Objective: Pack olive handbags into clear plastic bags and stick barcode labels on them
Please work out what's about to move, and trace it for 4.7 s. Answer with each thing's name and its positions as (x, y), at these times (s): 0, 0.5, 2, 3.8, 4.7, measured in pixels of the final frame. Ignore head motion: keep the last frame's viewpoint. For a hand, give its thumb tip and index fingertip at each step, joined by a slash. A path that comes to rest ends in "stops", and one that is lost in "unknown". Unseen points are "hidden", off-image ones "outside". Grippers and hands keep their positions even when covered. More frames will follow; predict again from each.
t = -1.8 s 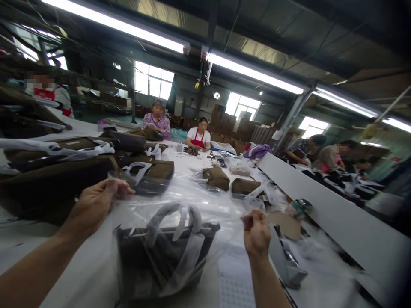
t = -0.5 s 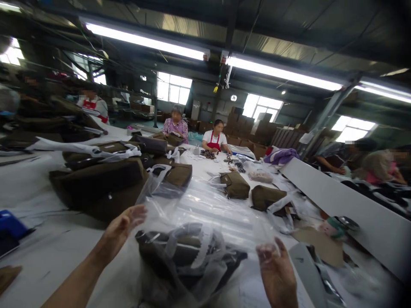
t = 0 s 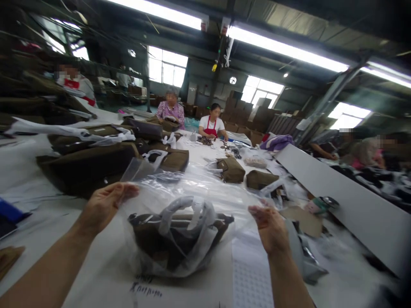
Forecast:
olive handbag with wrapped handles: (180, 242) (181, 228) (187, 228) (189, 223) (184, 221)
clear plastic bag: (186, 224) (189, 208) (185, 251) (188, 245) (183, 251)
left hand: (126, 186)/(133, 187) (138, 162)/(138, 165) (171, 236)/(168, 239) (181, 249)/(175, 230) (178, 245)/(181, 232)
right hand: (266, 207)/(264, 203) (250, 174)/(250, 175) (170, 307)/outside (311, 262)/(318, 273) (220, 255)/(208, 250)

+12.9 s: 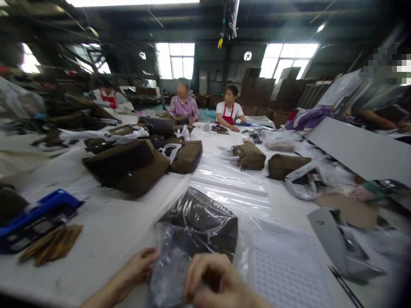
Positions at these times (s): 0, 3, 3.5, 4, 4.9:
olive handbag with wrapped handles and tag: (116, 139) (116, 139) (106, 130) (152, 191) (210, 249)
left hand: (163, 251)/(162, 253) (103, 147)/(107, 147) (100, 92)/(93, 99) (145, 92)/(147, 111) (187, 269)/(190, 251)

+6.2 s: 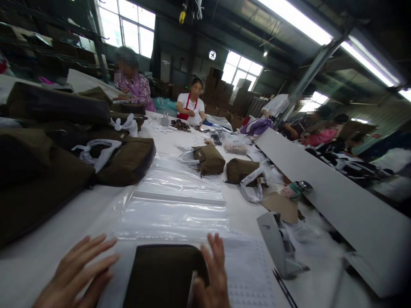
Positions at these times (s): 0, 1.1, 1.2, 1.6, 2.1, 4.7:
clear plastic bag: (173, 218) (174, 207) (172, 208) (174, 206) (172, 207) outside
left hand: (108, 251)/(119, 238) (157, 203)/(151, 205) (158, 199)/(152, 200) (151, 202)/(145, 203) (150, 215)/(143, 219) outside
right hand: (195, 267)/(201, 239) (191, 210)/(193, 203) (187, 207)/(193, 201) (214, 203)/(210, 200) (213, 224)/(212, 223) (272, 224)/(265, 228)

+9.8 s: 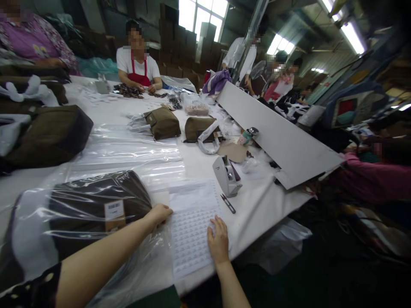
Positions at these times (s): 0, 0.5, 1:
sheet of barcode labels: (196, 227) (196, 236) (200, 218)
right hand: (212, 228)/(210, 220) (186, 216)/(185, 210) (178, 217)/(180, 221)

